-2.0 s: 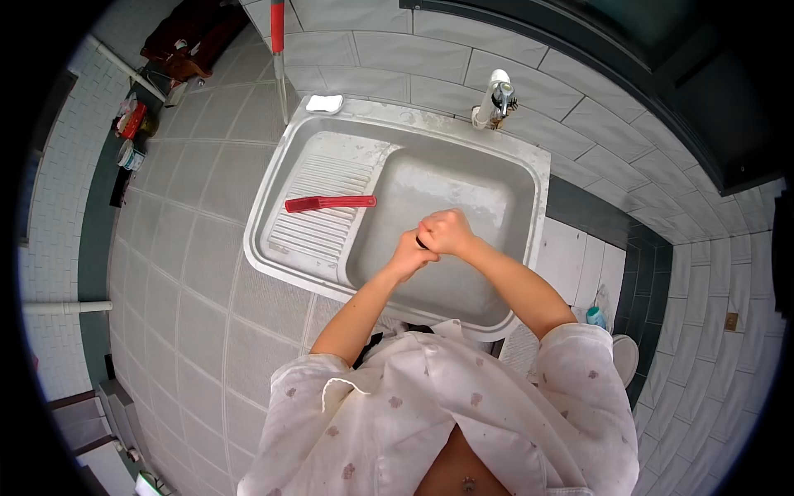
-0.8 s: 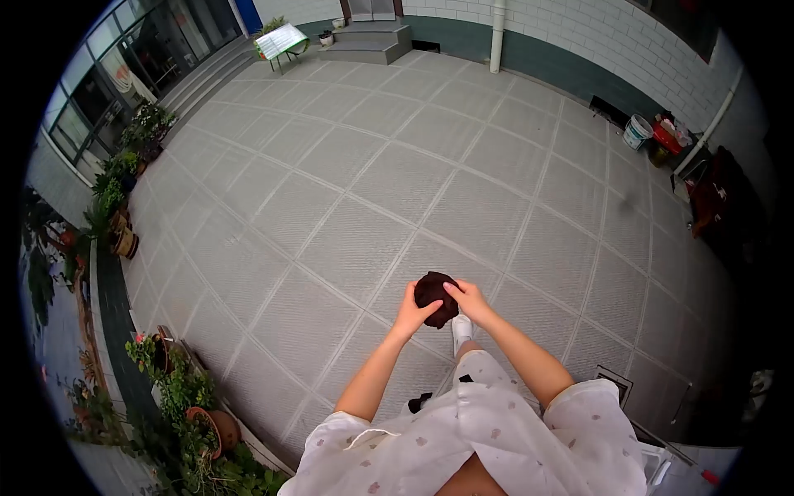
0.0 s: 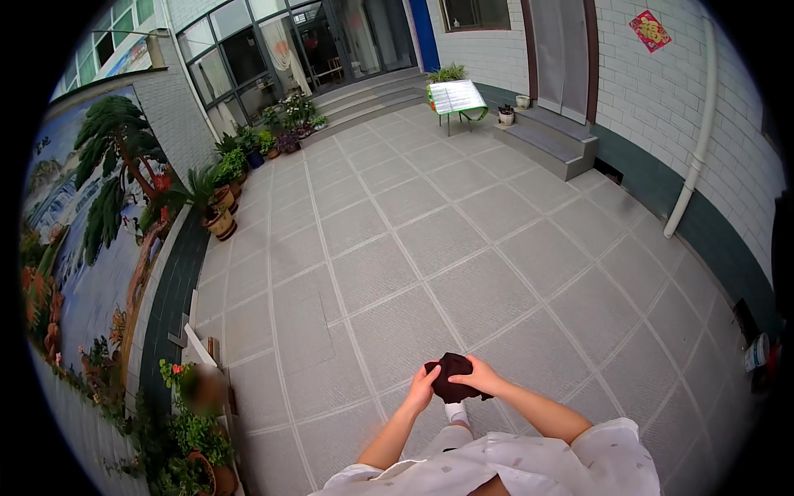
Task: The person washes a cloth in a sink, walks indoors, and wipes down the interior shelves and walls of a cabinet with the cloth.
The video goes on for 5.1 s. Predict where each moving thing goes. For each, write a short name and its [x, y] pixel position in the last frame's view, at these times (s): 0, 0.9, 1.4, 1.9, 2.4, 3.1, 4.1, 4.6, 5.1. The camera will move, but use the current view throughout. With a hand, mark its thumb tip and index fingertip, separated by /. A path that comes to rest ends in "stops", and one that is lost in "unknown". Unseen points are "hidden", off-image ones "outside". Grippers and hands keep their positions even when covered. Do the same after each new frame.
dark brown cloth: [454, 377] [414, 167] [404, 130] [406, 112] [392, 95] [398, 83] [401, 76] [397, 70] [397, 62]
left hand: [436, 370]/[442, 366] [407, 152]/[404, 147] [398, 128]/[400, 132] [397, 104]/[397, 105] [392, 91]/[394, 89] [390, 82]/[396, 86] [397, 76]/[397, 76] [393, 70]/[392, 70] [392, 61]/[392, 62]
right hand: [450, 382]/[456, 367] [408, 165]/[406, 168] [408, 126]/[406, 127] [418, 115]/[416, 116] [393, 97]/[394, 100] [398, 81]/[396, 82] [405, 76]/[405, 75] [401, 68]/[402, 68] [401, 59]/[401, 61]

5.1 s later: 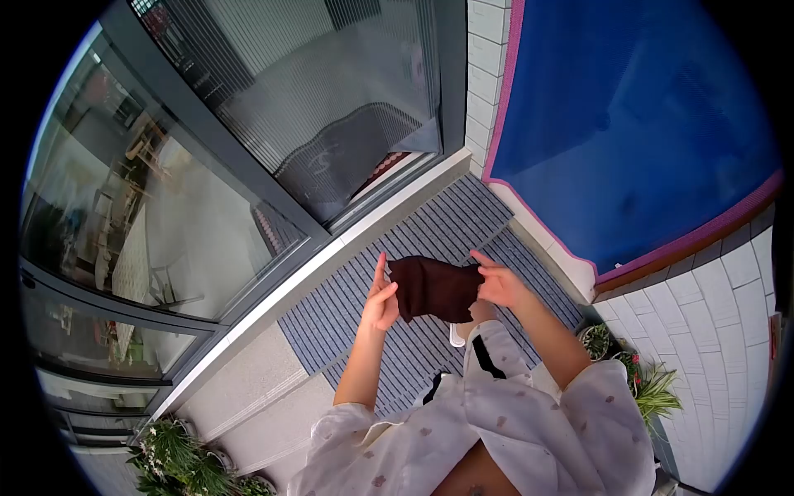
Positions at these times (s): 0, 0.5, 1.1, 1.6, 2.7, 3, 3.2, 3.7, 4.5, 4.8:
dark brown cloth: [435, 288] [430, 155] [351, 37] [304, 10] [161, 76] [139, 105] [126, 115] [103, 160] [99, 155] [88, 172]
striped mesh door curtain: [323, 99] [323, 99] [267, 54] [126, 85] [152, 12] hidden hidden hidden hidden hidden
left hand: [395, 282]/[387, 256] [391, 170]/[394, 153] [348, 36]/[346, 37] [292, 14]/[290, 16] [154, 80]/[149, 83] [132, 110]/[129, 112] [114, 124]/[109, 127] [95, 171]/[106, 172] [95, 160]/[97, 160] [84, 179]/[83, 173]
right hand: [478, 269]/[465, 254] [458, 146]/[450, 128] outside [192, 10]/[171, 24] [164, 74]/[164, 79] [143, 103]/[142, 108] [125, 115]/[125, 125] [100, 154]/[100, 161] [101, 151]/[100, 154] [90, 169]/[90, 173]

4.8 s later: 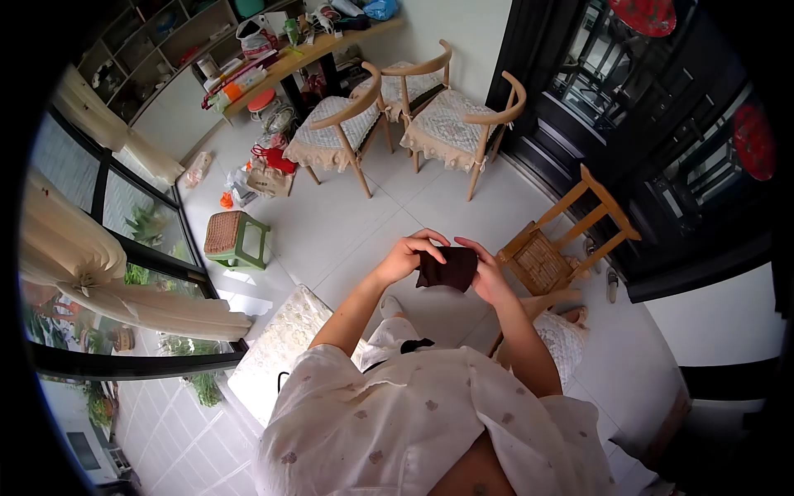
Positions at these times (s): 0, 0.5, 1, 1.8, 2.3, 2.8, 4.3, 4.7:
dark brown cloth: [448, 268] [313, 179] [243, 144] [200, 138] [178, 131] [161, 142] [174, 74] [185, 61]
left hand: [421, 260]/[441, 254] [292, 180]/[298, 175] [235, 156]/[241, 155] [204, 138]/[201, 144] [167, 134]/[168, 138] [151, 147]/[150, 146] [174, 73]/[175, 72] [184, 57]/[184, 55]
right hand: [464, 252]/[454, 238] [315, 161]/[310, 168] [242, 132]/[242, 142] [201, 135]/[202, 140] [183, 122]/[183, 126] [169, 134]/[170, 132] [183, 78]/[185, 74] [187, 63]/[190, 61]

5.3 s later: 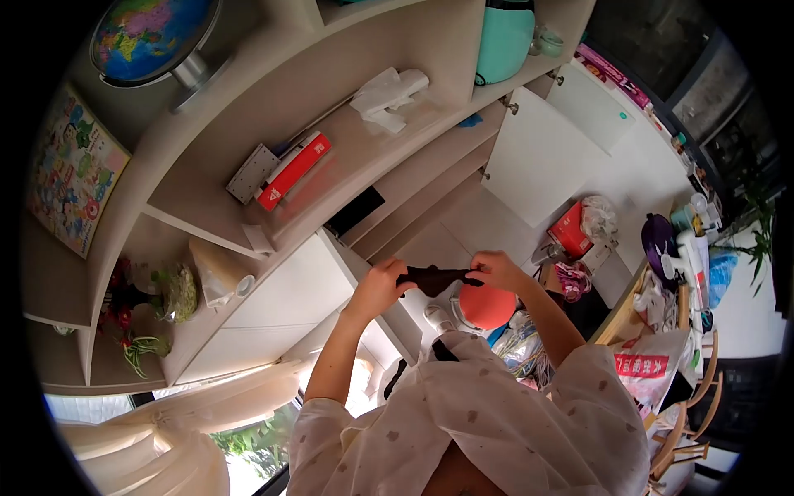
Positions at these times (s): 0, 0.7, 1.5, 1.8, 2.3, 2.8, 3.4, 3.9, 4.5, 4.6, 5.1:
dark brown cloth: [435, 279] [399, 310] [381, 283] [391, 212] [422, 174] [446, 153] [512, 153] [481, 189] [456, 198] stops
left hand: [410, 284]/[400, 275] [391, 296]/[390, 289] [363, 290]/[354, 286] [384, 235]/[369, 233] [398, 181]/[395, 165] [414, 150]/[413, 141] [503, 145]/[497, 144] [476, 190]/[463, 175] [446, 204]/[440, 193] [450, 206]/[444, 192] [445, 202]/[445, 196]
right hand: [468, 278]/[473, 270] [400, 302]/[404, 293] [393, 269]/[393, 263] [409, 204]/[410, 197] [455, 175]/[456, 167] [469, 150]/[473, 148] [522, 145]/[510, 150] [491, 192]/[477, 194] [464, 196]/[456, 192] [471, 199]/[462, 186] [463, 192]/[455, 188]

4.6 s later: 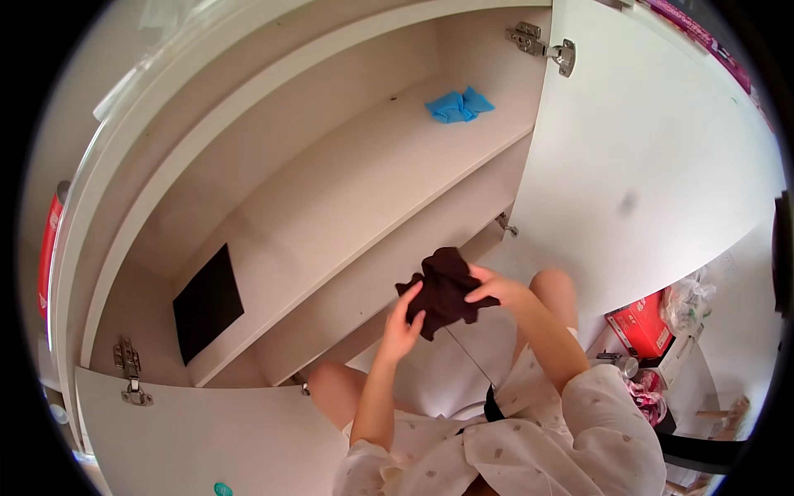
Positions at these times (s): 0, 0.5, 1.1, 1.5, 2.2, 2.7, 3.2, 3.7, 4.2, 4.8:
dark brown cloth: [444, 291] [439, 303] [434, 328] [422, 336] [456, 245] [481, 220] [480, 229] [449, 280] [395, 445] outside
small dark-tipped bit of debris: [393, 98] [393, 98] [393, 98] [393, 98] [393, 98] [393, 98] [391, 101] [338, 276] outside hidden
left hand: [418, 315]/[403, 285] [403, 308]/[405, 293] [395, 327]/[397, 321] [385, 334]/[386, 324] [375, 230]/[370, 220] [381, 98]/[383, 93] [371, 98]/[375, 99] [312, 296]/[311, 297] outside outside
right hand: [467, 298]/[450, 266] [450, 282]/[433, 271] [456, 306]/[434, 308] [439, 320]/[416, 314] [468, 238]/[437, 223] [488, 221]/[458, 219] [485, 230]/[458, 229] [447, 273]/[417, 270] [388, 443]/[369, 445] outside

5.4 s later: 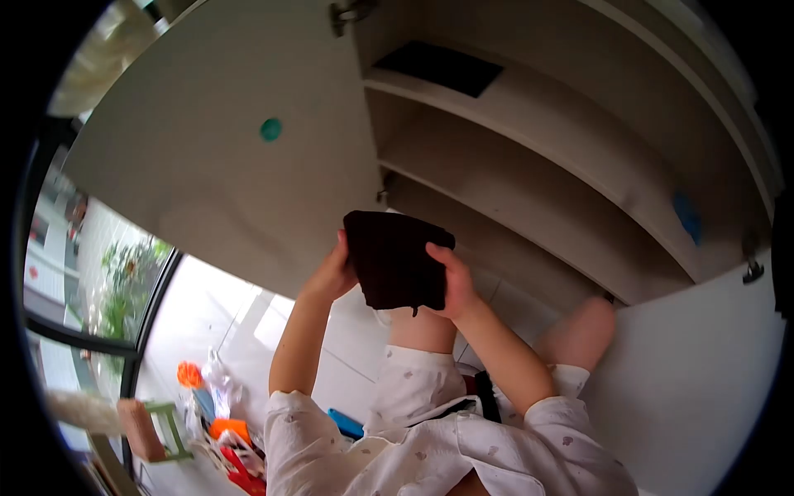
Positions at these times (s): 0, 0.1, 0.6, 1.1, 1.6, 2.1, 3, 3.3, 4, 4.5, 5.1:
dark brown cloth: [397, 259] [445, 233] [696, 196] [635, 184] [576, 136] [659, 227] [686, 212] [634, 170] [684, 198] [613, 138] [688, 213]
crumpled blue packet: [686, 216] [686, 216] [686, 216] [686, 216] [686, 216] [693, 227] [585, 103] [580, 102] [580, 102] [578, 100] [550, 85]
left hand: [337, 226]/[376, 221] [391, 196]/[417, 199] [490, 107]/[485, 101] [498, 118]/[491, 114] [566, 90]/[559, 94] [689, 215]/[698, 216] [585, 132]/[595, 117] [588, 132]/[587, 117] [579, 118]/[581, 100] [556, 94]/[572, 95] [536, 72]/[538, 75]
right hand: [429, 244]/[399, 237] [483, 230]/[455, 215] [691, 198]/[694, 179] [611, 159]/[635, 159] [565, 139]/[568, 118] [648, 219]/[657, 199] [675, 198]/[687, 192] [625, 166]/[629, 149] [672, 181]/[685, 182] [599, 134]/[605, 119] [679, 198]/[688, 194]

